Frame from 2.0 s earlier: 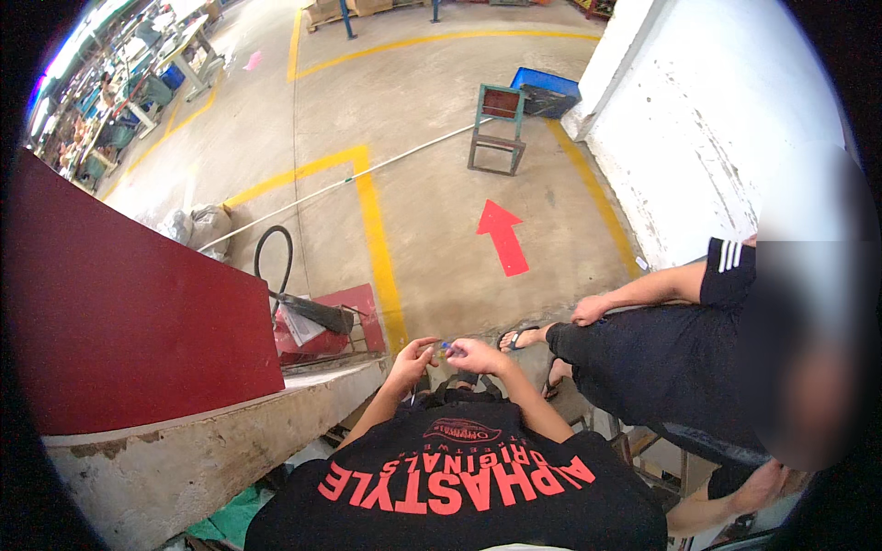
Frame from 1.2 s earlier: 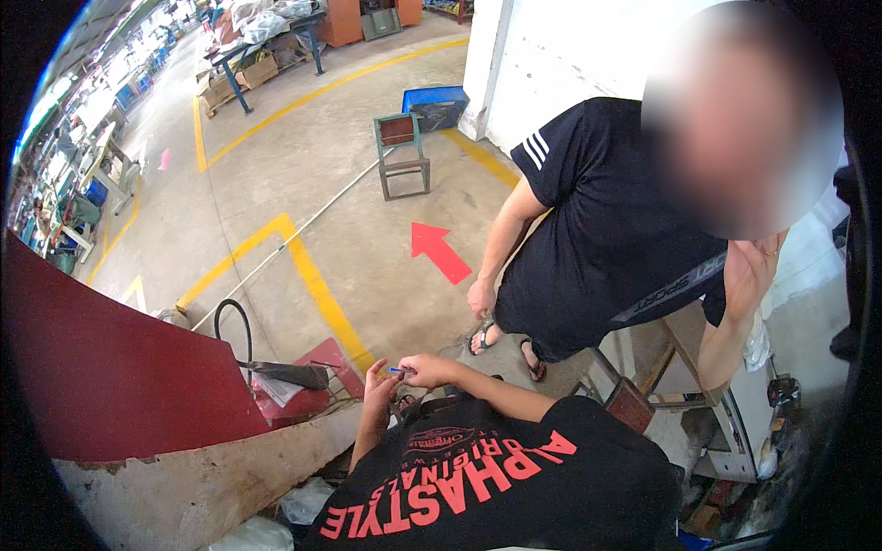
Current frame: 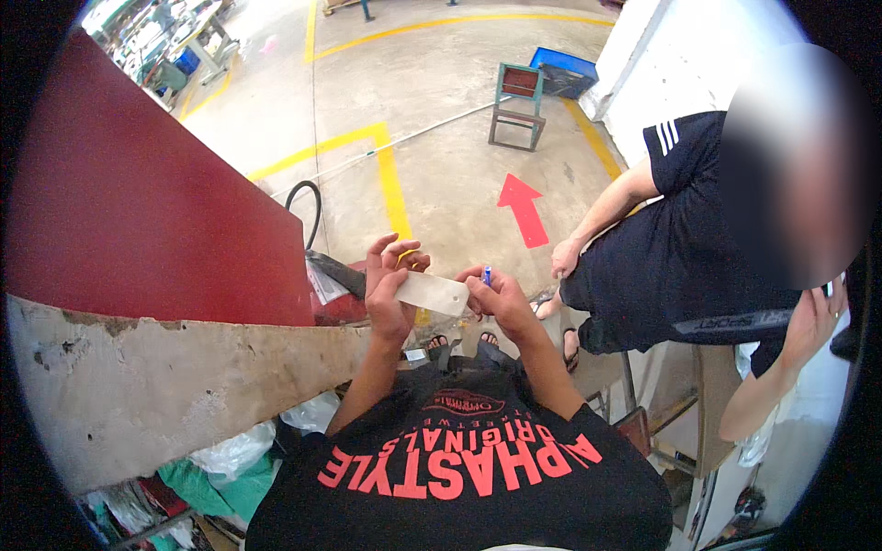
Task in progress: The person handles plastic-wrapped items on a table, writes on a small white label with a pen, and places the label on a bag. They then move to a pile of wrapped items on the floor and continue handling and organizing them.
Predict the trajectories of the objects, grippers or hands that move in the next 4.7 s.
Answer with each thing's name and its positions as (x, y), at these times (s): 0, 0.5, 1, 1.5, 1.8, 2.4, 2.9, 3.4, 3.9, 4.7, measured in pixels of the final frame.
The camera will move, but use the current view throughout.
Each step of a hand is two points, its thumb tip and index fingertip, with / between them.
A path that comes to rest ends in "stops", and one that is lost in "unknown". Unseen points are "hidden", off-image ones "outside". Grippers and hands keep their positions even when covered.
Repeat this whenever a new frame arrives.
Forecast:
blue pen: (487, 277) (475, 280) (468, 274) (435, 244) (402, 258) (398, 128) (378, 96) (311, 80) (277, 64) (228, 92)
small white paper tag: (433, 292) (434, 263) (417, 269) (403, 260) (405, 277) (395, 152) (379, 118) (302, 95) (270, 79) (226, 101)
left hand: (405, 273)/(394, 235) (397, 270)/(399, 253) (397, 284)/(378, 259) (398, 263)/(384, 239) (391, 264)/(387, 263) (378, 148)/(373, 148) (363, 120)/(359, 119) (277, 106)/(277, 108) (247, 118)/(249, 120) (225, 101)/(226, 103)
right hand: (470, 280)/(457, 284) (466, 276)/(466, 266) (452, 287)/(446, 254) (420, 252)/(414, 235) (396, 263)/(404, 258) (379, 137)/(383, 148) (365, 108)/(366, 112) (301, 89)/(302, 94) (268, 71)/(270, 76) (222, 96)/(225, 96)

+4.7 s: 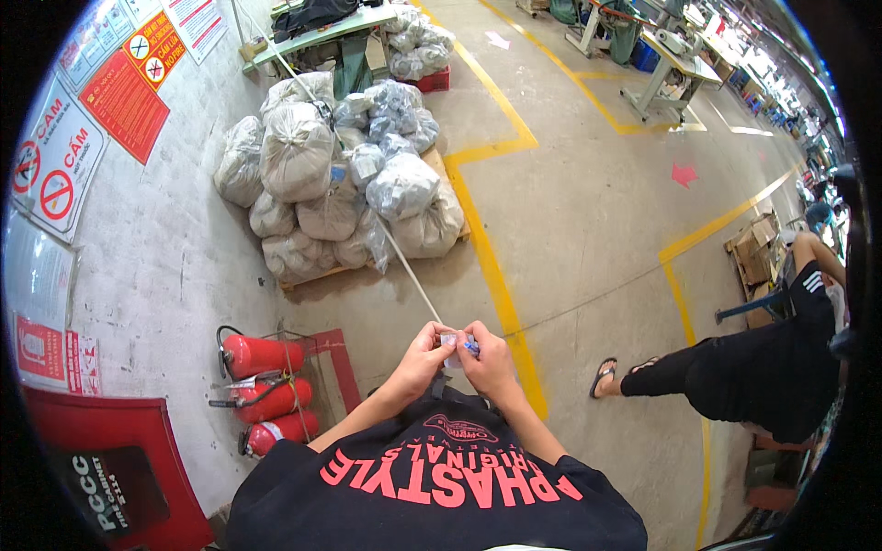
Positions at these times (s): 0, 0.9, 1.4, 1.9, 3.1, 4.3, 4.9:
blue pen: (471, 346) (615, 172) (565, 150) (475, 153) (479, 182) (485, 167) (487, 161)
small white paper tag: (451, 347) (599, 176) (550, 150) (470, 163) hidden hidden hidden
left hand: (454, 339)/(455, 335) (611, 185)/(610, 183) (547, 147)/(542, 147) (463, 162)/(457, 166) (401, 199)/(396, 204) (374, 117)/(363, 107) (371, 116)/(366, 113)
right hand: (459, 338)/(467, 336) (598, 166)/(596, 177) (551, 140)/(547, 154) (466, 153)/(471, 159) (474, 183)/(474, 188) (487, 165)/(489, 162) (489, 160)/(491, 156)

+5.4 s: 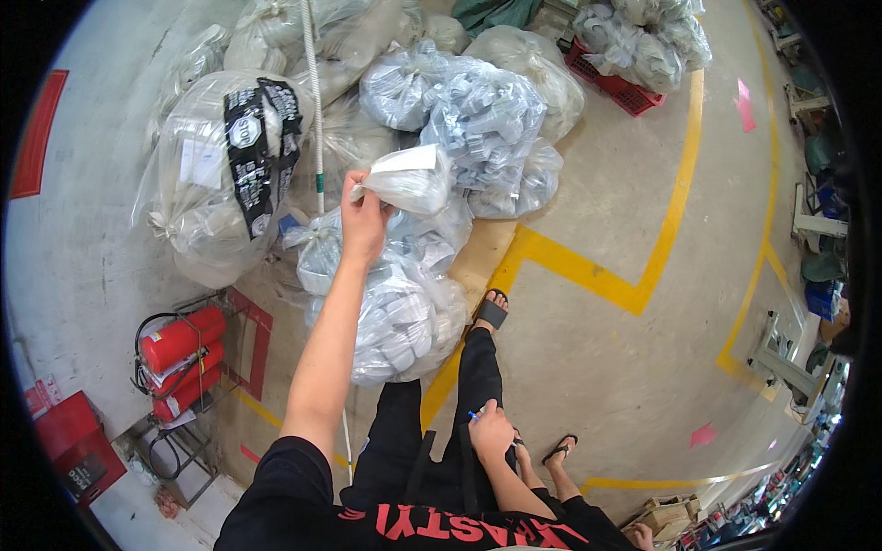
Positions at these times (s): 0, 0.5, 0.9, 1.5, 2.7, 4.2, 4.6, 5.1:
blue pen: (475, 413) (436, 434) (447, 433) (448, 434) (446, 430) (503, 126) (444, 203) (385, 250)
small clear bag of white pieces with a white label: (409, 179) (363, 260) (378, 315) (402, 336) (388, 342) (369, 352) (365, 352) (361, 351)
large clear bag of loose pale gray cutouts: (484, 124) (484, 124) (484, 124) (484, 124) (484, 124) (473, 131) (471, 156) (440, 196)
left hand: (379, 180)/(378, 175) (319, 258)/(351, 243) (369, 282)/(390, 270) (374, 320)/(383, 314) (348, 323)/(357, 323) (330, 335)/(342, 333) (327, 331)/(340, 328) (326, 329)/(340, 327)
right hand: (478, 417)/(490, 413) (440, 435)/(450, 434) (450, 435)/(461, 434) (449, 435)/(462, 434) (448, 433)/(460, 431) (495, 128)/(502, 119) (446, 206)/(452, 190) (396, 256)/(390, 242)

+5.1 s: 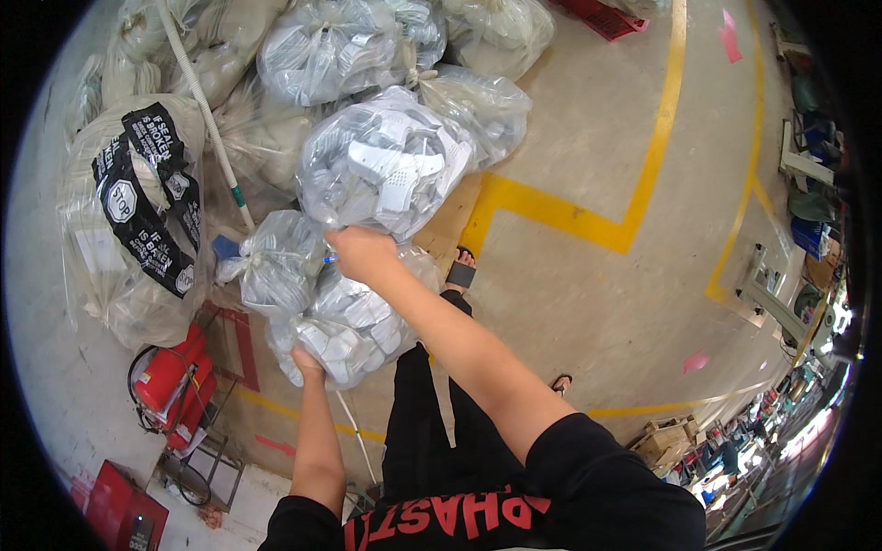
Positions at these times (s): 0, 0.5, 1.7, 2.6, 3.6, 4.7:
blue pen: (329, 253) hidden (501, 281) (542, 286) (568, 229) (478, 281)
large clear bag of loose pale gray cutouts: (384, 165) (386, 185) (485, 227) (498, 236) (540, 207) (490, 242)
right hand: (343, 258)/(333, 242) (336, 249)/(342, 233) (485, 279)/(490, 292) (543, 269)/(540, 279) (563, 232)/(576, 205) (470, 283)/(477, 283)

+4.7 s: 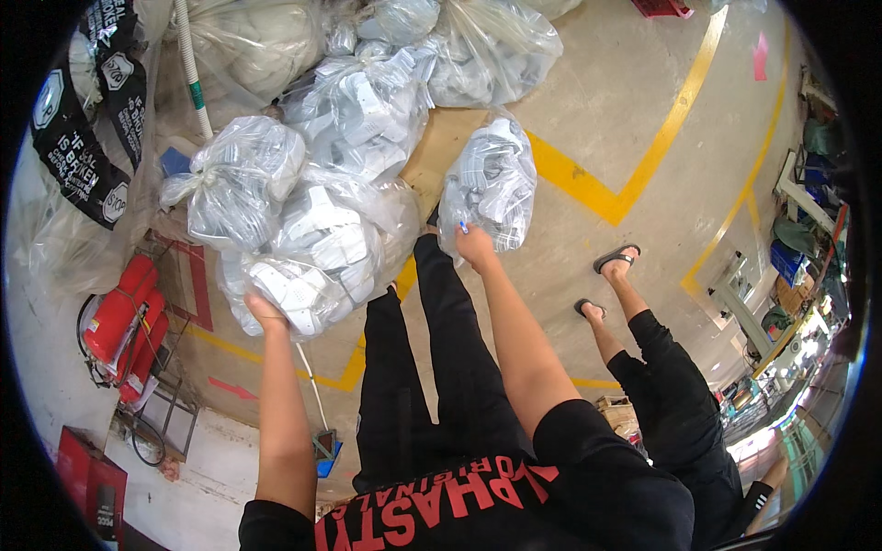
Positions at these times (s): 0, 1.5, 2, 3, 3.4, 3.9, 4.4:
blue pen: (464, 227) (472, 167) (464, 84) outside (389, 21) (416, 94) (466, 13)
small clear bag of white pieces with a white label: (294, 291) (317, 278) (322, 279) (329, 279) (325, 282) stops
large clear bag of loose pale gray cutouts: (489, 186) (434, 174) (438, 187) stops
medium clear bag of stacked pale gray pieces: outside outside outside outside (410, 54) (412, 43) (230, 89)
left hand: (249, 281)/(262, 268) (261, 275)/(277, 275) (268, 273)/(281, 274) (270, 271)/(280, 278) (267, 273)/(278, 277) stops
right hand: (456, 229)/(463, 229) (455, 175)/(461, 164) (450, 93)/(460, 76) outside (402, 104)/(417, 88) (401, 98)/(417, 92) (373, 34)/(379, 93)

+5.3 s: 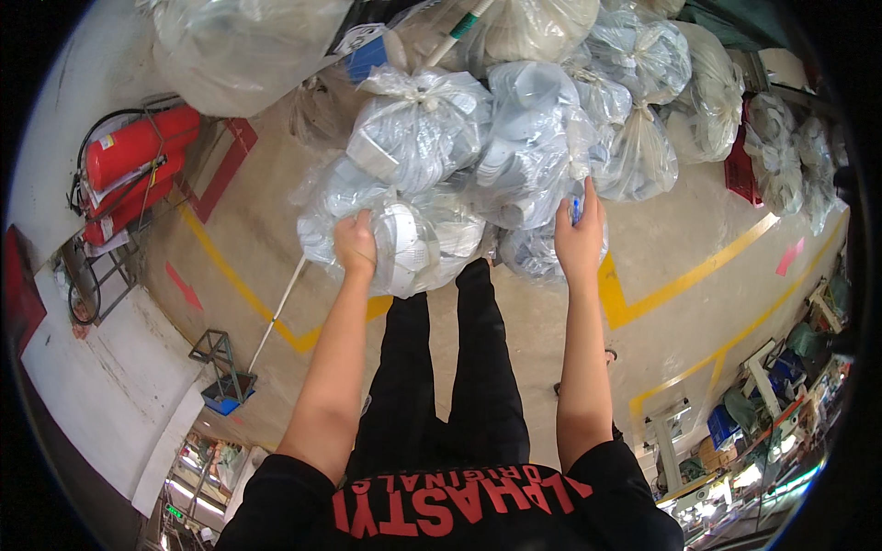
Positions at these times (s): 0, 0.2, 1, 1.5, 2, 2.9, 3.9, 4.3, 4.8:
blue pen: (576, 209) (542, 248) (473, 353) (464, 347) (499, 326) (577, 115) (606, 429) (633, 359) (602, 334)
small clear bag of white pieces with a white label: (400, 245) (402, 246) (407, 244) (401, 245) (411, 186) stops
small knotted bag of white and brown pieces: (602, 99) (602, 99) (602, 99) (602, 99) (602, 99) (573, 89) (654, 340) (617, 311) (556, 295)
left hand: (364, 209)/(363, 220) (368, 208)/(367, 222) (376, 210)/(378, 222) (359, 236)/(354, 219) (443, 244)/(411, 159) (439, 248)/(413, 165) (438, 230)/(422, 150) (437, 227)/(423, 147) (441, 219)/(424, 147)
right hand: (564, 204)/(588, 180) (532, 246)/(556, 216) (464, 354)/(490, 344) (462, 348)/(481, 347) (495, 322)/(503, 331) (571, 125)/(590, 112) (629, 364)/(637, 392) (599, 332)/(633, 315) (581, 332)/(578, 282)

